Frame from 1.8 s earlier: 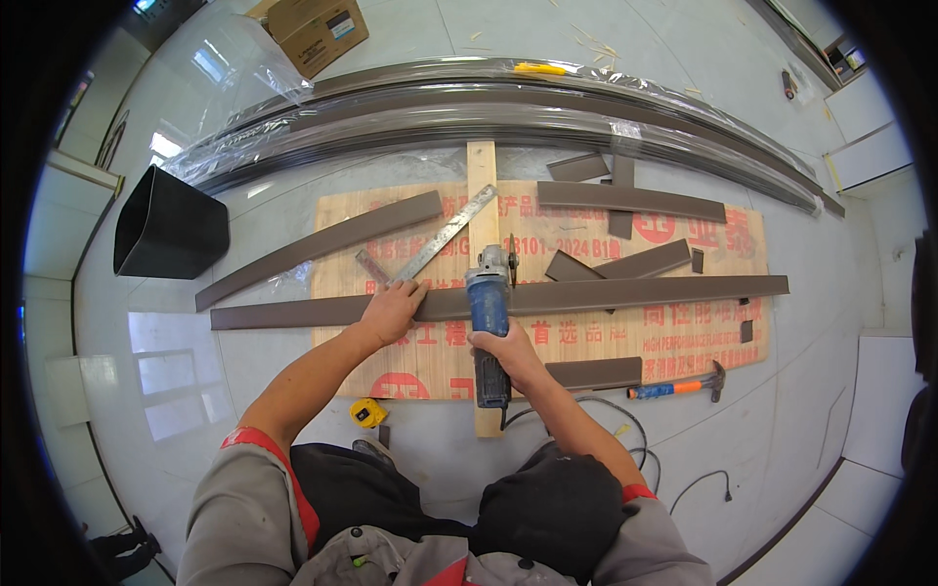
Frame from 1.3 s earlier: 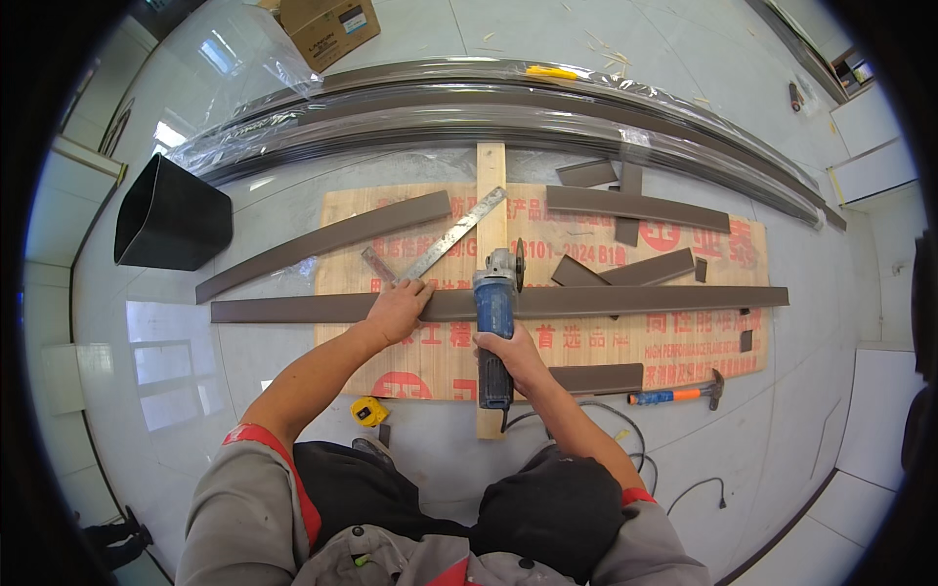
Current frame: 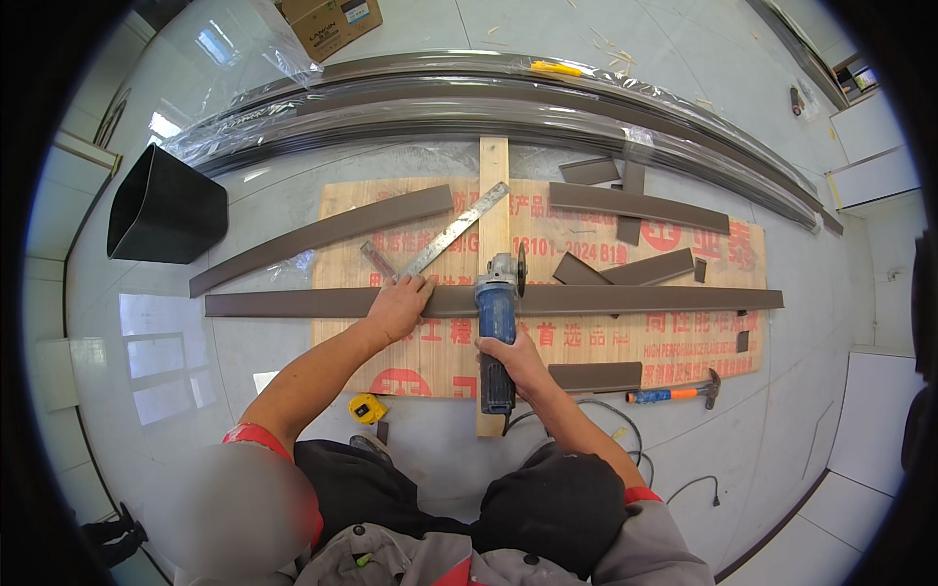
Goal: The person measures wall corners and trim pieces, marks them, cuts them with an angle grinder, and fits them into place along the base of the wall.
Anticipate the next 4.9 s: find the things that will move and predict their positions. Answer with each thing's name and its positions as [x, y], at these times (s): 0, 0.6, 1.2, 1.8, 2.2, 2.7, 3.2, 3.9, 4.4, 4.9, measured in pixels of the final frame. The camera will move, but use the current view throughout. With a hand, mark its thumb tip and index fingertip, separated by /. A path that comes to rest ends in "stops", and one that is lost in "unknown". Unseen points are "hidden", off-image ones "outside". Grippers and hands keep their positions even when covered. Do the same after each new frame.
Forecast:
blue angle grinder: [497, 322] [497, 330] [498, 340] [516, 342] [616, 322] [631, 339] [683, 348] [694, 346] stops
brown baseboard trim strip: [657, 299] [657, 299] [657, 299] [657, 299] [657, 299] [657, 299] [658, 298] [657, 260] [636, 200] [636, 200]
left hand: [419, 321]/[431, 280] [419, 321]/[432, 280] [419, 320]/[432, 279] [424, 325]/[436, 280] [546, 424]/[584, 365] [544, 415]/[586, 381] [516, 327]/[539, 279] [525, 274]/[537, 235] [448, 244]/[450, 199] [344, 324]/[343, 291]
right hand: [479, 342]/[488, 335] [481, 349]/[489, 347] [481, 361]/[491, 355] [505, 370]/[513, 359] [613, 339]/[591, 335] [634, 351]/[626, 349] [676, 345]/[687, 365] [680, 345]/[694, 366] [675, 349]/[699, 369] [632, 380]/[651, 359]

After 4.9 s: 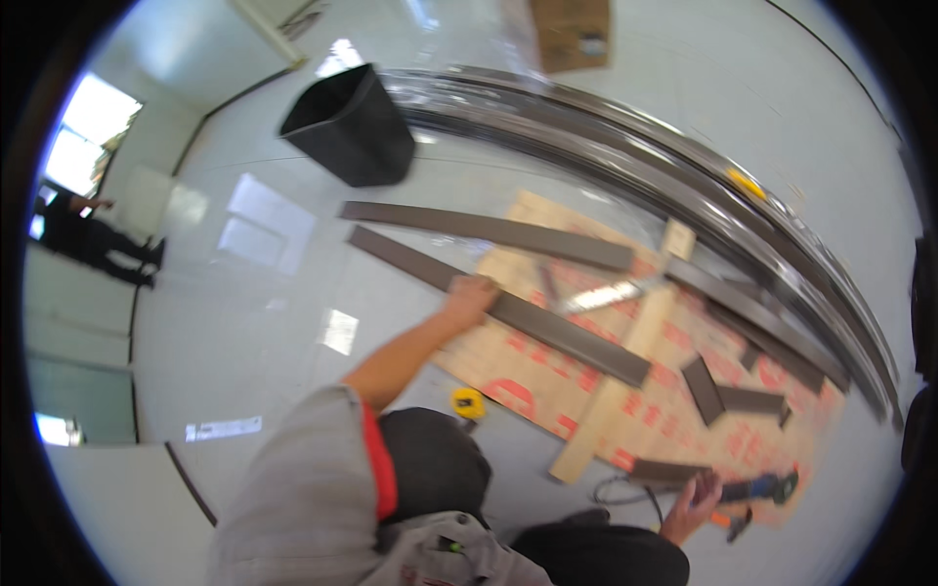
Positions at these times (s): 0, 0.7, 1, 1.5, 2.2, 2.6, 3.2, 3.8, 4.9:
brown baseboard trim strip: [498, 305] [485, 408] [492, 410] [536, 393] [422, 577] [269, 527] [377, 56] [810, 20] hidden
left hand: [489, 318]/[504, 290] [466, 423]/[482, 387] [464, 428]/[474, 389] [492, 409]/[507, 368] outside/[343, 544] [197, 551]/[224, 484] [216, 40]/[250, 75] unknown
right hand: [698, 488]/[720, 478] [646, 554]/[652, 543] [650, 549]/[659, 538] outside outside outside unknown

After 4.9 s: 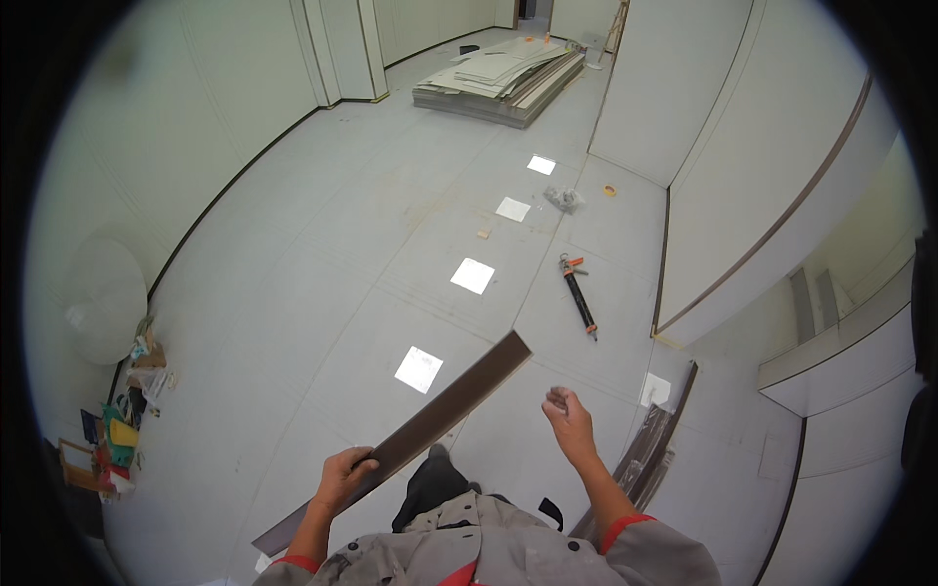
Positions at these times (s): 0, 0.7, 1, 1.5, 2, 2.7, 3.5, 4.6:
brown baseboard trim strip: [403, 444] [509, 194] [534, 146] [570, 112] [575, 106] [599, 123] [607, 166] [613, 169]
left hand: [375, 465]/[371, 454] [508, 197]/[510, 191] [516, 149]/[519, 145] [512, 108]/[514, 108] [530, 90]/[531, 91] [552, 98]/[553, 100] [570, 153]/[571, 154] [569, 154]/[570, 155]
right hand: [546, 406]/[551, 395] [546, 189]/[542, 201] [559, 141]/[559, 150] [615, 115]/[612, 121] [607, 116]/[604, 122] [619, 130]/[621, 140] [628, 171]/[632, 179] [629, 171]/[632, 178]

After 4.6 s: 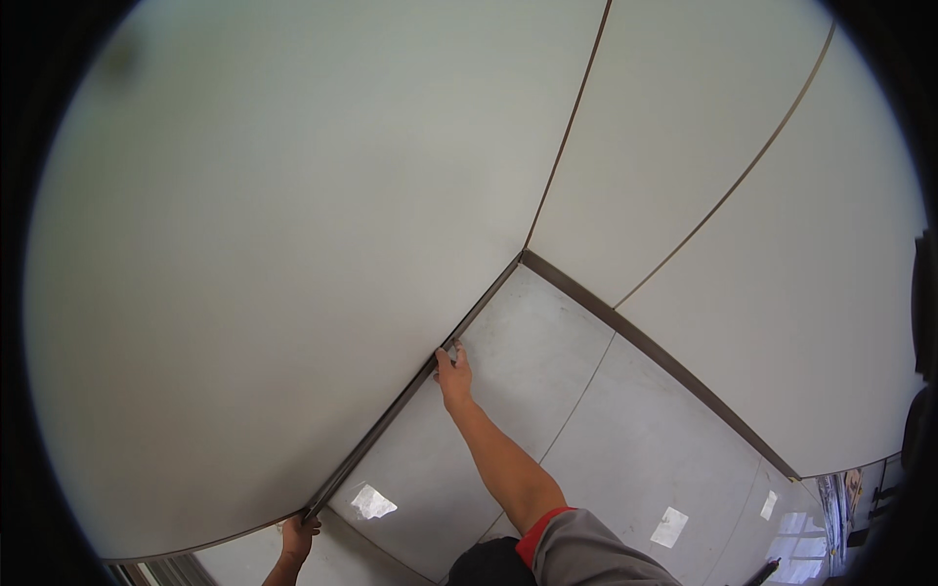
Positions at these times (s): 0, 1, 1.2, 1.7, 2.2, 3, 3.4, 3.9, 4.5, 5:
brown baseboard trim strip: [403, 398] [419, 383] [420, 379] [433, 365] [460, 343] [472, 324] [472, 322] [467, 324] [467, 325] [461, 328]
left hand: [313, 520]/[314, 513] [310, 518]/[310, 511] [308, 516]/[306, 509] [310, 515]/[305, 510] [305, 515]/[307, 515] stops
right hand: [440, 350]/[453, 343] [441, 348]/[453, 343] [441, 347]/[452, 342] [446, 341]/[456, 340] [457, 329]/[471, 322] [462, 324]/[471, 321] [461, 323]/[470, 322] [464, 323]/[472, 321] [467, 322]/[474, 315] [504, 277]/[516, 259]

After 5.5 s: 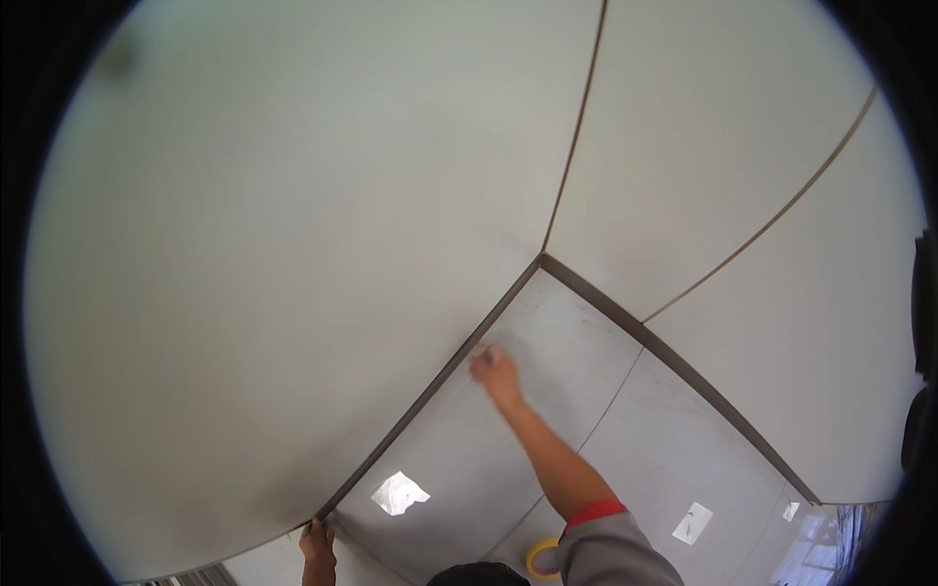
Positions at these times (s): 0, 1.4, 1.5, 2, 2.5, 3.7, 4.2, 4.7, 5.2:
brown baseboard trim strip: [429, 391] [347, 470] [347, 470] [347, 470] [318, 481] hidden [323, 479] stops
green-capped marking pencil: hidden hidden hidden hidden outside [319, 508] stops
left hand: [311, 521]/[314, 518] [308, 528]/[302, 512] [307, 544]/[303, 526] [328, 542]/[325, 524] [325, 510]/[322, 506] unknown
right hand: [468, 365]/[467, 352] outside outside outside outside [316, 512]/[312, 504] stops

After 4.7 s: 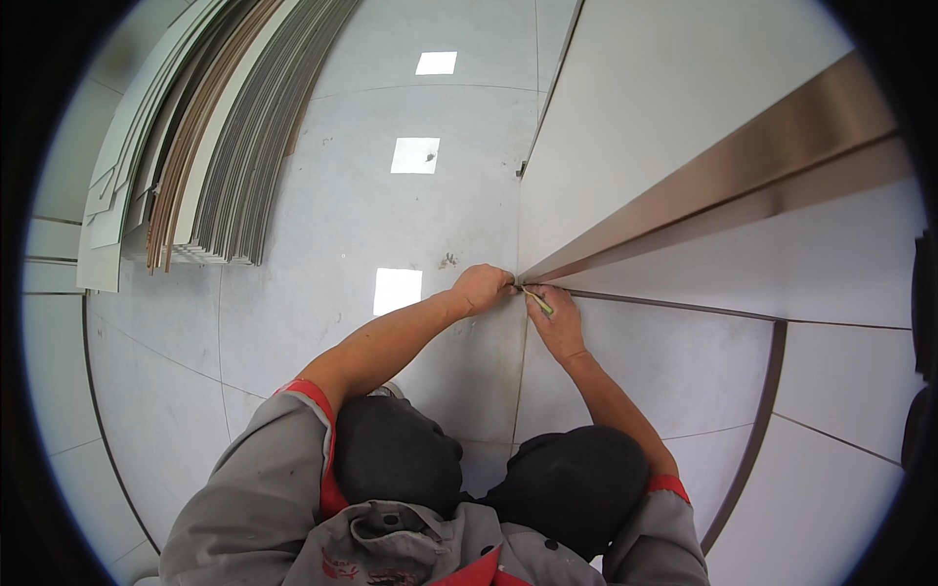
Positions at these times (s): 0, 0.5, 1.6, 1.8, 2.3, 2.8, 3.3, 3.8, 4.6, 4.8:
brown baseboard trim strip: [652, 303] [653, 302] [656, 303] [656, 303] [658, 302] [653, 303] [690, 286] [712, 288] [684, 283] [657, 285]
green-capped marking pencil: [536, 299] [537, 298] [536, 298] [538, 299] [539, 300] [536, 301] [668, 305] [752, 321] [766, 296] [765, 301]
right hand: [529, 300]/[531, 290] [528, 301]/[531, 292] [529, 300]/[531, 293] [529, 300]/[532, 294] [530, 301]/[533, 293] [530, 302]/[533, 294] [668, 305]/[667, 299] [748, 316]/[754, 311] [764, 293]/[769, 288] [761, 296]/[765, 291]

